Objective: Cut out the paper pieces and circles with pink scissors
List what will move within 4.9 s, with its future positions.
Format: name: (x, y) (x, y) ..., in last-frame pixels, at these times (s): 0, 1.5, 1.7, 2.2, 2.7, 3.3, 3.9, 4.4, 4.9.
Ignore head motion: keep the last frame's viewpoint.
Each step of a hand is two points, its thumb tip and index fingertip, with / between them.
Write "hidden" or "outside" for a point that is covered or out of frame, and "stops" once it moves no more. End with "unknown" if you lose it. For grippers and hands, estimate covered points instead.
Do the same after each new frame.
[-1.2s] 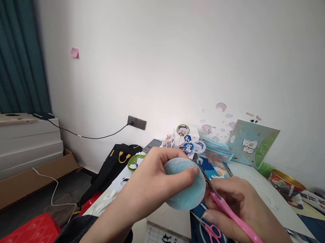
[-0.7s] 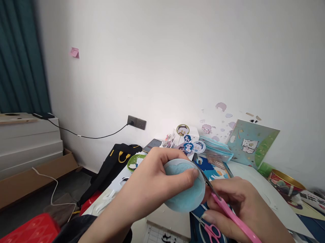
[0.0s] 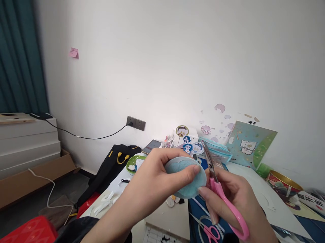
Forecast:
light blue paper circle: (185, 178) (185, 184) (184, 183) (184, 184) (184, 185) (184, 180) (185, 182) stops
large pink scissors: (216, 185) (216, 197) (216, 197) (217, 197) (217, 198) (215, 185) (216, 197) stops
left hand: (199, 170)/(195, 177) (201, 172)/(193, 180) (202, 172)/(194, 181) (201, 171)/(193, 180) (199, 174)/(191, 183) (201, 171)/(193, 177) (202, 171)/(194, 179) (201, 171)/(193, 181) (202, 172)/(192, 183)
right hand: (192, 192)/(200, 194) (200, 216)/(209, 210) (198, 212)/(207, 209) (200, 210)/(215, 213) (197, 210)/(206, 216) (193, 195)/(205, 199) (204, 230)/(197, 183) (200, 227)/(202, 199) (197, 220)/(203, 207)

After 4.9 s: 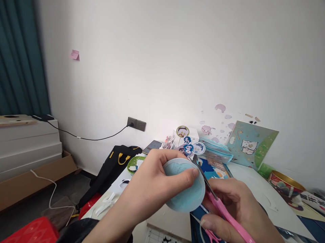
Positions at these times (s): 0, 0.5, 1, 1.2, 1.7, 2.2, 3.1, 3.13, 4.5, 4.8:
light blue paper circle: (184, 185) (184, 185) (186, 180) (186, 176) (184, 178) (184, 182) (185, 183) (186, 183) (187, 187) (187, 188)
large pink scissors: (216, 200) (217, 200) (219, 185) (221, 183) (219, 193) (217, 199) (223, 186) (223, 185) (221, 200) (222, 202)
left hand: (202, 173)/(192, 184) (201, 173)/(191, 182) (202, 176)/(195, 181) (198, 170)/(195, 179) (200, 165)/(192, 176) (200, 171)/(188, 179) (204, 172)/(190, 180) (204, 173)/(191, 180) (203, 170)/(197, 184) (202, 173)/(195, 186)
right hand: (197, 221)/(203, 208) (198, 225)/(211, 218) (194, 190)/(209, 197) (195, 186)/(204, 190) (213, 224)/(212, 204) (202, 232)/(215, 216) (202, 198)/(206, 195) (201, 195)/(208, 196) (208, 232)/(201, 191) (207, 224)/(203, 196)

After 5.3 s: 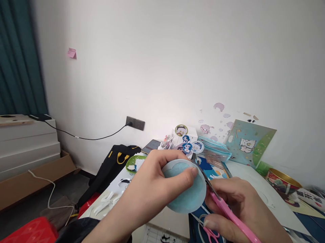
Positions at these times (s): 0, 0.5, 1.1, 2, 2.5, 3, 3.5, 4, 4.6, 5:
light blue paper circle: (184, 186) (184, 187) (186, 179) (189, 177) (188, 179) (185, 178) (183, 181) (182, 184) (182, 185) (182, 187)
large pink scissors: (218, 198) (218, 198) (218, 186) (221, 180) (220, 183) (214, 182) (216, 195) (215, 197) stops
left hand: (200, 170)/(192, 184) (199, 169)/(190, 183) (199, 171)/(195, 179) (197, 161)/(200, 173) (198, 162)/(196, 173) (199, 162)/(193, 172) (195, 160)/(189, 173) (195, 165)/(186, 176) (195, 167)/(185, 177) (194, 169)/(186, 179)
right hand: (201, 218)/(211, 213) (200, 225)/(206, 210) (192, 193)/(204, 197) (196, 184)/(202, 188) (194, 189)/(204, 192) (188, 197)/(198, 189) (199, 213)/(214, 208) (199, 212)/(200, 204) (200, 214)/(200, 210) (201, 215)/(201, 213)

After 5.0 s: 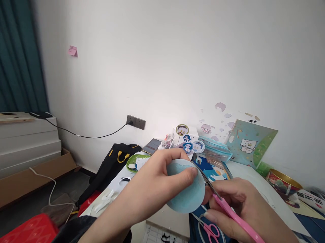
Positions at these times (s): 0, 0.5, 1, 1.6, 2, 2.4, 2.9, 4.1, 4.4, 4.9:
light blue paper circle: (185, 186) (185, 188) (187, 183) (187, 179) (185, 183) (185, 184) (185, 184) (187, 180) (187, 183) (186, 186)
large pink scissors: (219, 198) (222, 201) (223, 185) (218, 193) (218, 198) (218, 198) (218, 199) (220, 193) (219, 198) (219, 200)
left hand: (197, 169)/(188, 178) (199, 172)/(190, 179) (204, 171)/(197, 181) (204, 170)/(199, 180) (202, 169)/(191, 181) (202, 169)/(190, 180) (202, 171)/(190, 179) (203, 170)/(196, 175) (201, 179)/(196, 181) (205, 174)/(192, 181)
right hand: (203, 215)/(204, 213) (206, 219)/(209, 217) (200, 196)/(208, 197) (204, 221)/(209, 205) (202, 223)/(220, 218) (201, 213)/(217, 215) (201, 216)/(201, 208) (204, 217)/(215, 207) (205, 220)/(220, 214) (206, 215)/(211, 209)

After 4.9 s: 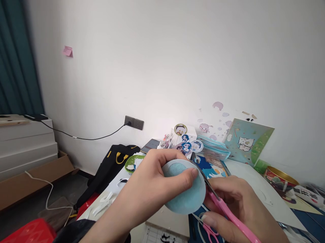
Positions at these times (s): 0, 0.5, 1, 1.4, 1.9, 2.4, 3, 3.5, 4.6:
light blue paper circle: (184, 186) (184, 188) (183, 191) (184, 191) (184, 180) (185, 185) (184, 187) (184, 186) (186, 184)
large pink scissors: (217, 200) (218, 199) (219, 201) (219, 200) (220, 196) (218, 197) (218, 199) (226, 192) (222, 191)
right hand: (204, 215)/(209, 208) (203, 214)/(202, 206) (205, 218)/(202, 210) (204, 218)/(204, 215) (203, 209)/(211, 212) (206, 221)/(215, 210) (202, 214)/(210, 210) (207, 219)/(209, 198) (197, 210)/(205, 195)

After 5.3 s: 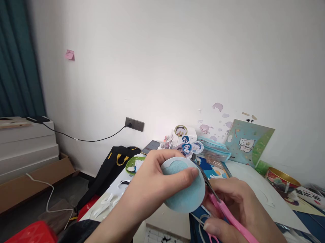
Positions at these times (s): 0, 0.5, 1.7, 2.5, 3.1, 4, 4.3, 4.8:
light blue paper circle: (183, 185) (182, 185) (187, 179) (187, 186) (185, 189) (187, 188) (189, 181) (184, 175)
large pink scissors: (217, 200) (217, 201) (219, 183) (218, 199) (218, 201) (220, 186) (221, 181) (215, 183)
left hand: (201, 169)/(188, 181) (200, 171)/(186, 181) (201, 163)/(193, 173) (204, 175)/(192, 180) (202, 171)/(193, 180) (202, 174)/(194, 183) (200, 163)/(202, 176) (195, 158)/(191, 169)
right hand: (203, 222)/(200, 194) (202, 219)/(208, 217) (193, 191)/(205, 193) (204, 222)/(209, 207) (207, 220)/(222, 217) (196, 197)/(205, 195) (197, 187)/(208, 192) (191, 182)/(200, 190)

